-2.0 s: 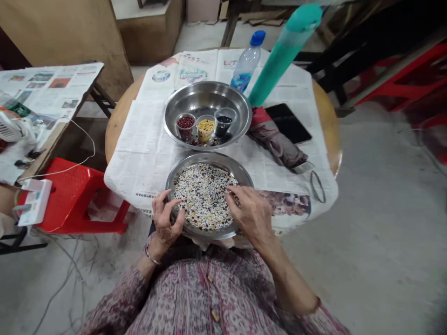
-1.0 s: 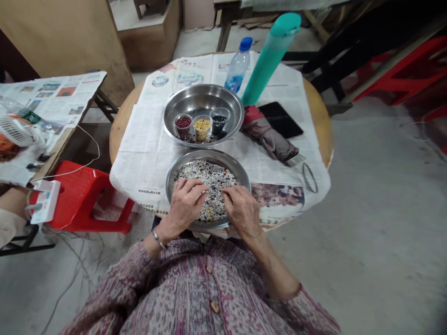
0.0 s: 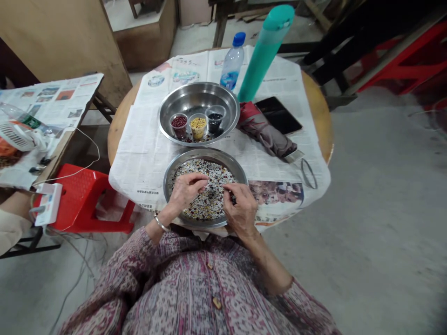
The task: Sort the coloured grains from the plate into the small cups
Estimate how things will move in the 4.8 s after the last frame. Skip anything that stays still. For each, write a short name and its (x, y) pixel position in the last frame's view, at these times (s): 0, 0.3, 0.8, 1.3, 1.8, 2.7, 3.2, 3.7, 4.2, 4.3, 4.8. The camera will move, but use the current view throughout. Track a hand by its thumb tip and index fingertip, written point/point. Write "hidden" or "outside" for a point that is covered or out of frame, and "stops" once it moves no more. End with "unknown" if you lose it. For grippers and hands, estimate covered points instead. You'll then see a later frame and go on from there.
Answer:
pinch of red beans: (231, 196) (231, 198) (231, 198) hidden hidden hidden (217, 180) (204, 180) (205, 148) (202, 129) (185, 117)
left hand: (207, 181)/(210, 181) (203, 187)/(205, 184) (201, 188)/(205, 186) (192, 195)/(195, 196) (193, 198)/(195, 199) (193, 198)/(195, 200) (193, 197)/(196, 198) (186, 193)/(192, 193) (188, 195)/(192, 193) (190, 196)/(193, 195) (192, 197)/(192, 199)
right hand: (228, 191)/(221, 187) (227, 192)/(220, 188) (226, 192)/(219, 189) (214, 182)/(209, 179) (214, 180)/(213, 183) (218, 182)/(214, 179) (214, 180)/(212, 180) (203, 179)/(204, 175) (202, 146)/(204, 144) (200, 128)/(201, 127) (187, 119)/(183, 121)

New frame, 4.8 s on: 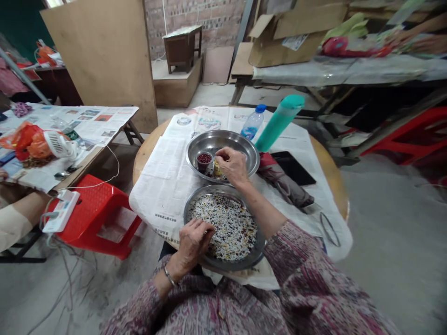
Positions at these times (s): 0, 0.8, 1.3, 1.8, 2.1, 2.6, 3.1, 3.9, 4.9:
pinch of red beans: hidden hidden hidden hidden hidden (243, 209) (229, 202) (211, 156) hidden
left hand: (213, 230)/(213, 233) (208, 200)/(209, 188) (213, 175)/(215, 176) (218, 180)/(220, 180) (234, 215)/(237, 216) (237, 215)/(240, 217) (227, 202)/(232, 204) (209, 151)/(214, 151) (243, 214)/(245, 216)
right hand: (217, 157)/(213, 158) (215, 163)/(209, 156) (235, 223)/(230, 220) (253, 223)/(246, 217) (254, 222)/(247, 215) (257, 222)/(252, 216) (255, 223)/(250, 217) (254, 223)/(250, 218) (260, 223)/(256, 218)

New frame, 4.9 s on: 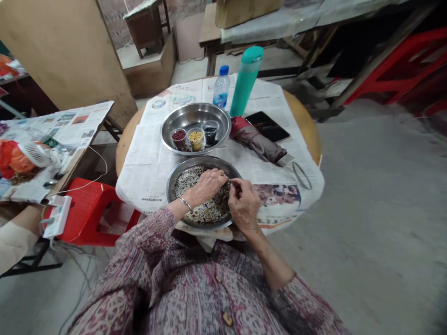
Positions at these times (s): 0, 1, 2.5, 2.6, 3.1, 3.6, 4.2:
pinch of red beans: hidden hidden (209, 173) (209, 175) (201, 193) stops
left hand: (221, 182)/(224, 184) (196, 204)/(199, 205) (195, 204)/(198, 204) (195, 203)/(198, 203) stops
right hand: (233, 185)/(230, 181) (217, 183)/(212, 181) (211, 173)/(208, 173) (210, 175)/(207, 175) (203, 194)/(199, 196) stops

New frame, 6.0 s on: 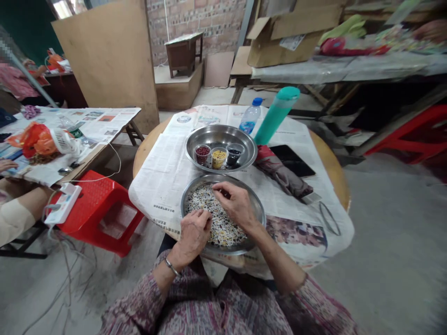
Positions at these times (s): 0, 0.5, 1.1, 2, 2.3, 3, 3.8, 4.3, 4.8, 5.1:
pinch of red beans: (214, 189) (210, 146) hidden hidden hidden hidden hidden hidden hidden hidden
left hand: (209, 219)/(212, 222) (209, 218)/(213, 220) (209, 211)/(215, 212) (213, 225)/(214, 204) (214, 210)/(220, 212) (216, 210)/(219, 214) (222, 229)/(224, 223) (207, 204)/(212, 202) (213, 219)/(219, 224) (223, 216)/(225, 205)
right hand: (215, 191)/(211, 191) (212, 148)/(207, 147) (228, 199)/(225, 196) (227, 219)/(229, 211) (227, 212)/(222, 209) (237, 212)/(229, 209) (234, 210)/(229, 204) (236, 212)/(229, 208) (229, 216)/(223, 216) (233, 212)/(230, 205)

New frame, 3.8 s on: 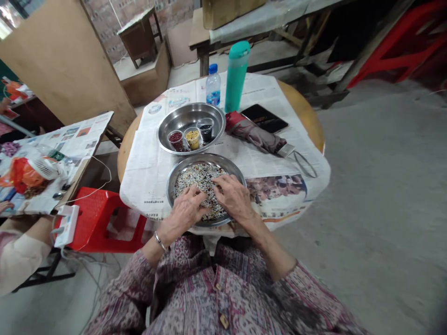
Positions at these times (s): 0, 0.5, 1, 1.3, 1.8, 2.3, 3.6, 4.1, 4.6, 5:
pinch of yellow grains: hidden hidden hidden hidden hidden hidden hidden hidden (203, 178) (191, 176)
left hand: (207, 207)/(208, 201) (189, 189)/(194, 185) (197, 201)/(204, 204) (206, 194)/(206, 184) (188, 191)/(195, 186) (198, 195)/(207, 194) (193, 198)/(197, 196) (195, 202)/(196, 204) stops
right hand: (214, 186)/(209, 182) (217, 187)/(210, 186) (212, 193)/(207, 194) (214, 188)/(211, 182) (215, 187)/(212, 182) (223, 187)/(213, 184) (224, 178)/(218, 176) (224, 180)/(220, 179) (204, 178)/(201, 178) (192, 177)/(190, 179)

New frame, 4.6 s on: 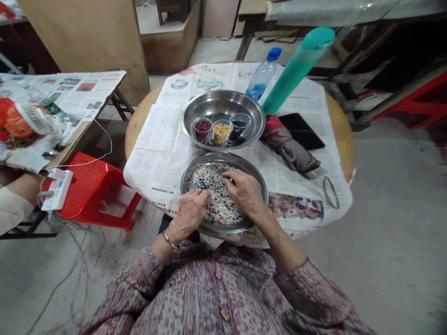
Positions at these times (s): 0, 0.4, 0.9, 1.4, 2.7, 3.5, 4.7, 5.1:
pinch of yellow grains: (223, 177) (207, 171) (216, 178) (209, 189) (216, 138) hidden hidden hidden
right hand: (224, 178)/(219, 176) (209, 173)/(205, 173) (217, 179)/(214, 179) (212, 190)/(207, 189) (219, 141)/(213, 139) (237, 198)/(232, 195) (206, 186)/(204, 190) (215, 186)/(211, 187)

